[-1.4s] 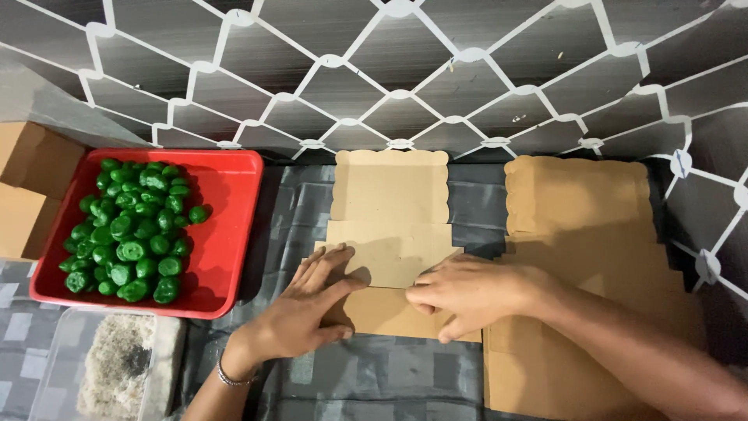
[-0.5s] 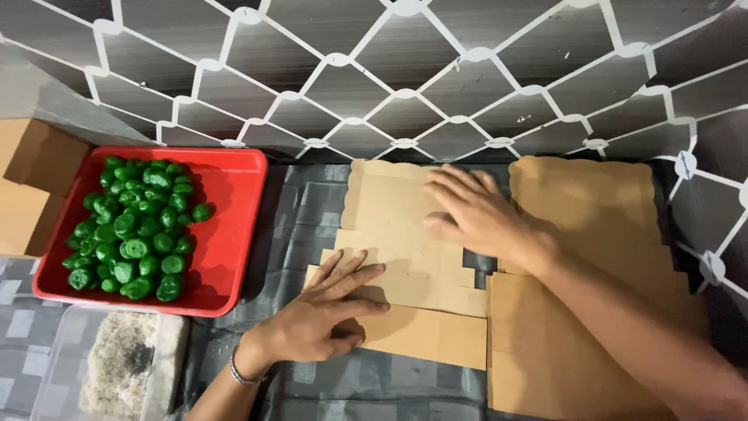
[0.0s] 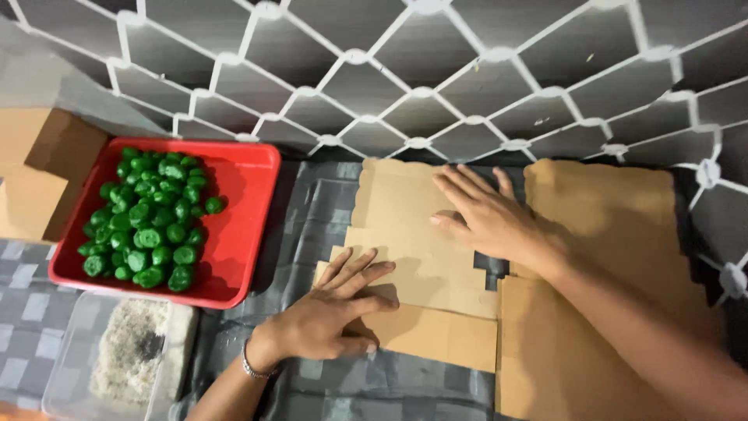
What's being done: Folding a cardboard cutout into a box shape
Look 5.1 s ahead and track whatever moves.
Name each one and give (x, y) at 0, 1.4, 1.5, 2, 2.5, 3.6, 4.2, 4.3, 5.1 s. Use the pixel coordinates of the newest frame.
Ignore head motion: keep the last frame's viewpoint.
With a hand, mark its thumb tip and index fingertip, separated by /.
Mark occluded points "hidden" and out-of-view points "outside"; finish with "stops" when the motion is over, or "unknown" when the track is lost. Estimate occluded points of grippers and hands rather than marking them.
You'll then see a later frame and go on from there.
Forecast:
left hand: (373, 348)/(394, 311) (383, 335)/(395, 301) (380, 331)/(396, 300) (391, 331)/(395, 297) (395, 334)/(396, 292) (382, 328)/(394, 293) (374, 338)/(394, 297) (384, 331)/(393, 296) (405, 338)/(399, 285)
right hand: (436, 220)/(436, 180) (438, 331)/(442, 309) (438, 337)/(442, 309) (430, 349)/(438, 309) (426, 349)/(437, 308) (437, 344)/(446, 310) (442, 344)/(446, 313) (440, 344)/(443, 313) (406, 344)/(434, 312)

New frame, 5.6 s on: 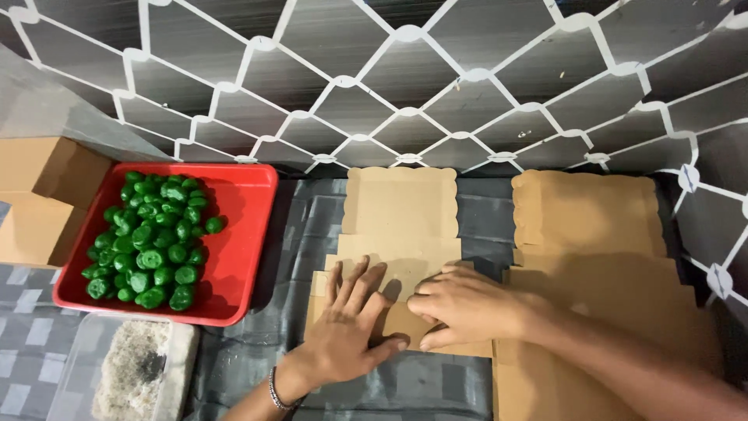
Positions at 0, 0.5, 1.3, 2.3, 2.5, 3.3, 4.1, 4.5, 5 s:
left hand: (404, 343)/(395, 296) (371, 345)/(383, 310) (348, 339)/(368, 314) (387, 337)/(382, 298) (403, 342)/(390, 285) (347, 335)/(385, 324) (397, 344)/(387, 298) (364, 342)/(379, 313) (384, 343)/(390, 300)
right hand: (423, 348)/(438, 318) (438, 346)/(438, 320) (465, 349)/(444, 323) (441, 355)/(441, 319) (432, 356)/(440, 318) (445, 348)/(442, 320) (432, 354)/(440, 320) (442, 327)/(446, 322) (446, 349)/(443, 321)

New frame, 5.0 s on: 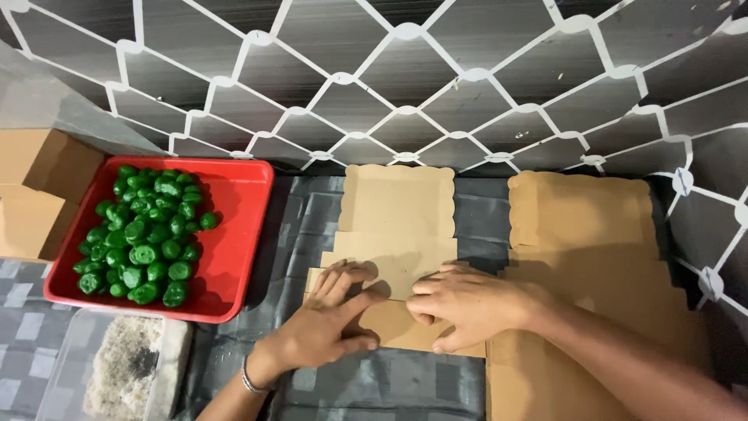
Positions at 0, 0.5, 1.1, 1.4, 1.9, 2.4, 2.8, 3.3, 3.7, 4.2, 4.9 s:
left hand: (378, 342)/(385, 299) (369, 327)/(382, 308) (402, 342)/(387, 290) (364, 336)/(375, 308) (387, 333)/(380, 300) (399, 344)/(398, 284) (397, 338)/(393, 295) (384, 334)/(387, 301) (372, 325)/(383, 305) (394, 347)/(391, 290) (398, 344)/(391, 290)
right hand: (440, 348)/(437, 321) (429, 356)/(435, 318) (440, 346)/(442, 319) (439, 341)/(441, 319) (427, 350)/(441, 319) (423, 355)/(437, 318) (417, 352)/(436, 320) (424, 346)/(437, 319) (440, 342)/(438, 319) (424, 350)/(437, 319) (431, 351)/(436, 320)

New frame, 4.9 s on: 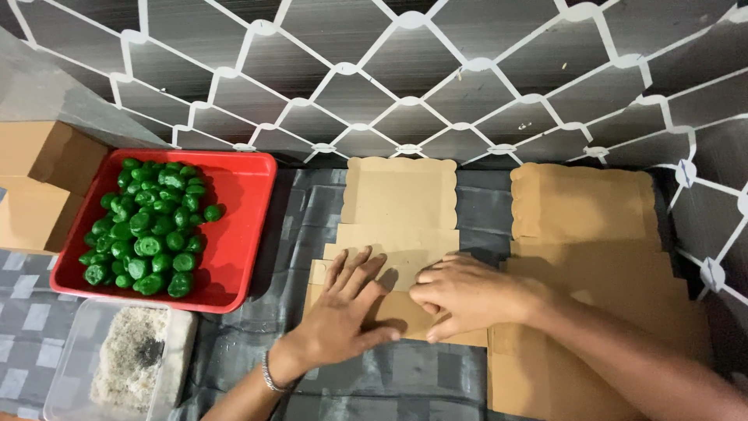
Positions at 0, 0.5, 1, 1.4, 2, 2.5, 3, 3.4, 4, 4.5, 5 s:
left hand: (401, 333)/(393, 279) (403, 329)/(396, 277) (398, 336)/(395, 279) (392, 337)/(392, 279) (368, 326)/(380, 298) (396, 334)/(384, 293) (379, 323)/(379, 301) (382, 332)/(379, 304) (380, 319)/(384, 301) (393, 330)/(390, 287) (397, 338)/(394, 285)

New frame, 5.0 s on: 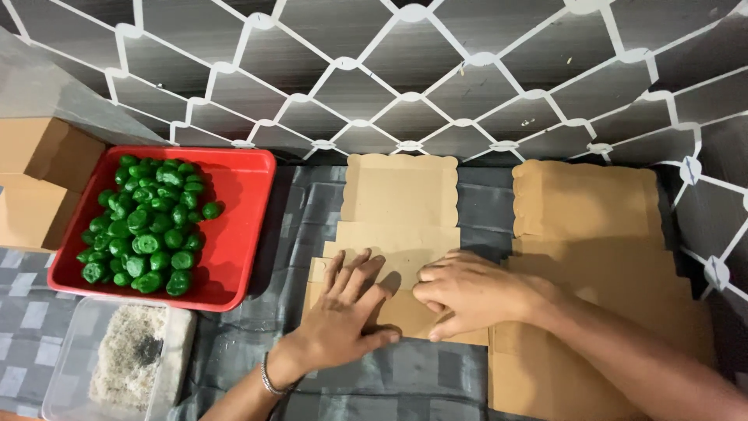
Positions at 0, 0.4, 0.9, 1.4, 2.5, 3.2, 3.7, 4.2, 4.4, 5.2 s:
left hand: (399, 336)/(395, 282) (406, 334)/(398, 279) (404, 332)/(394, 280) (394, 334)/(393, 281) (359, 321)/(379, 303) (405, 332)/(390, 269) (407, 335)/(396, 256) (397, 332)/(400, 261) (369, 333)/(389, 275) (381, 326)/(386, 269)
right hand: (435, 340)/(446, 308) (421, 339)/(442, 305) (422, 341)/(443, 308) (441, 339)/(445, 308) (440, 346)/(445, 308) (436, 345)/(444, 307) (413, 344)/(436, 303) (408, 342)/(431, 302) (446, 342)/(447, 308) (428, 348)/(447, 310)

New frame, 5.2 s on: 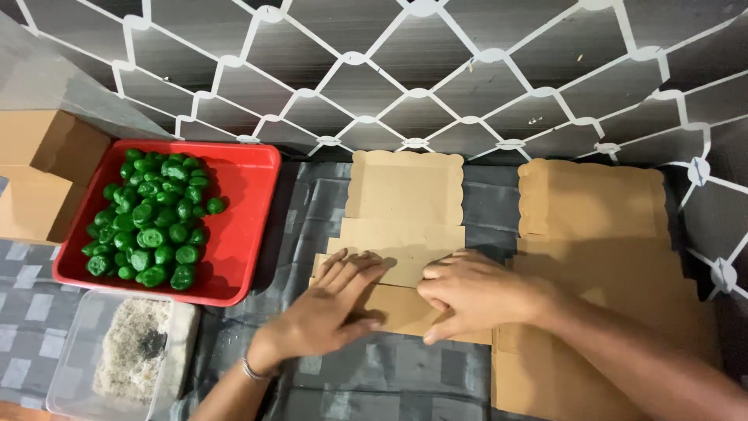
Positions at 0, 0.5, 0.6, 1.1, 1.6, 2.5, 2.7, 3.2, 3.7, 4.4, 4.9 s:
left hand: (384, 322)/(390, 266) (390, 322)/(394, 267) (414, 329)/(397, 265) (402, 334)/(398, 259) (367, 326)/(381, 281) (384, 318)/(393, 295) (394, 327)/(393, 279) (394, 326)/(394, 278) (384, 316)/(387, 290) (405, 326)/(395, 269) (396, 327)/(390, 288)
right hand: (430, 345)/(450, 307) (422, 337)/(445, 306) (421, 335)/(438, 301) (437, 341)/(446, 307) (470, 341)/(454, 304) (439, 333)/(452, 302) (440, 329)/(451, 302) (430, 334)/(450, 304) (453, 334)/(453, 306) (427, 333)/(453, 301) (442, 342)/(456, 307)

